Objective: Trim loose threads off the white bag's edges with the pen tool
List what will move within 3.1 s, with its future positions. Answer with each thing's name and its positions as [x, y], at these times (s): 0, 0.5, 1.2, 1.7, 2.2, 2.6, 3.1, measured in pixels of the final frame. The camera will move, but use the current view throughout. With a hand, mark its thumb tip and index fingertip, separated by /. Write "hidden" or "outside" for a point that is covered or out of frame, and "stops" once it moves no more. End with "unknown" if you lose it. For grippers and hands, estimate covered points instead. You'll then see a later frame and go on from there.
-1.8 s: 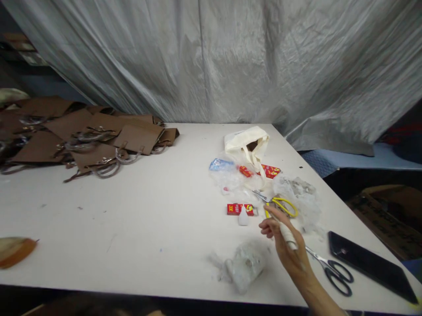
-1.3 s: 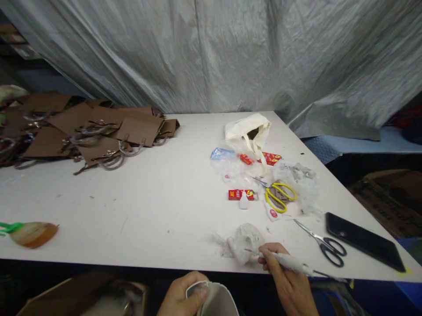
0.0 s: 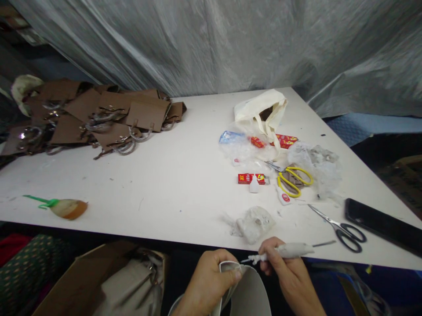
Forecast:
white wrapped pen tool: [289, 251] [281, 251] [296, 270] [295, 253] [291, 253] [282, 254] [277, 255]
white handbag: [245, 292] [248, 298] [244, 287] [237, 282] stops
left hand: [239, 274]/[239, 275] [242, 279]/[242, 280] [241, 274]/[234, 279] [233, 261]/[228, 264] [232, 259]/[228, 258] stops
right hand: [268, 245]/[261, 259] [259, 249]/[256, 267] [272, 257]/[261, 269] [269, 237]/[265, 243] [267, 238]/[263, 242] [259, 247]/[253, 262] [253, 249]/[249, 264]

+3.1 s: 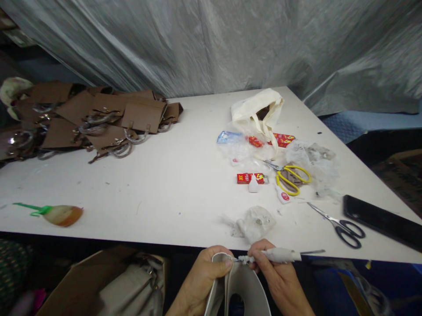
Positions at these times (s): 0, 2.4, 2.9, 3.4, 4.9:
white wrapped pen tool: [279, 255] hidden hidden outside [317, 273]
white handbag: [239, 288] outside outside outside [232, 300]
left hand: [233, 261]/[231, 262] outside outside outside [235, 279]/[232, 281]

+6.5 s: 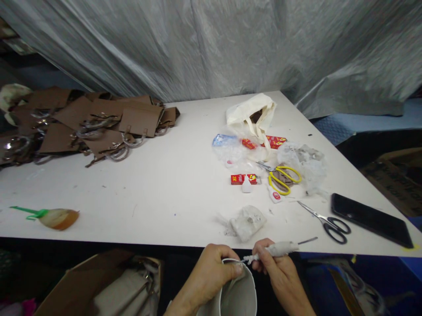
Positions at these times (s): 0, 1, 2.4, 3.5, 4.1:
white wrapped pen tool: [278, 250] [289, 249] [268, 247] [292, 298] [252, 306]
white handbag: [237, 291] [229, 285] [226, 292] [224, 297] outside
left hand: [241, 273]/[242, 271] [233, 263]/[232, 262] [232, 270]/[229, 268] [228, 271]/[224, 267] [222, 291]/[219, 285]
right hand: [258, 245]/[254, 261] [264, 236]/[259, 240] [247, 244]/[247, 263] [261, 280]/[252, 273] [225, 300]/[231, 284]

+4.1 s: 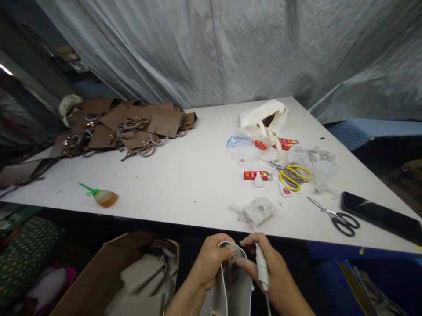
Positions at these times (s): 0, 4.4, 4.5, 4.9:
white wrapped pen tool: [261, 265] [232, 292] [232, 287] [236, 278]
white handbag: [233, 284] [190, 306] [190, 304] [210, 290]
left hand: [237, 252]/[234, 251] [149, 277]/[166, 259] [151, 274]/[174, 252] [223, 277]/[230, 260]
right hand: [239, 260]/[244, 249] [208, 288]/[208, 292] [209, 285]/[209, 289] [218, 264]/[220, 271]

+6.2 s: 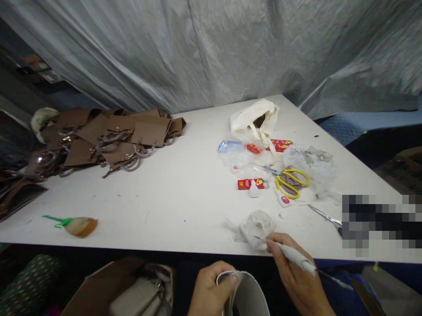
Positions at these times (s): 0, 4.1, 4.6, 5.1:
white wrapped pen tool: [294, 256] [395, 208] outside [302, 250]
white handbag: [243, 297] hidden hidden [233, 288]
black smartphone: [384, 220] [364, 203] [388, 219] [388, 219]
right hand: [270, 243]/[267, 245] [372, 214]/[387, 198] outside/[389, 216] [278, 242]/[272, 243]

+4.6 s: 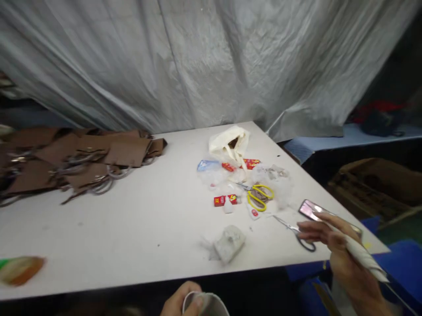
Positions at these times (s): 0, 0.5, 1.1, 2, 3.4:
white wrapped pen tool: [360, 254] [261, 258] [248, 259] [240, 270] outside
white handbag: hidden [200, 313] [205, 310] outside outside
right hand: [330, 232]/[313, 218] [242, 254]/[238, 256] [233, 255]/[230, 257] [222, 271]/[219, 290] outside

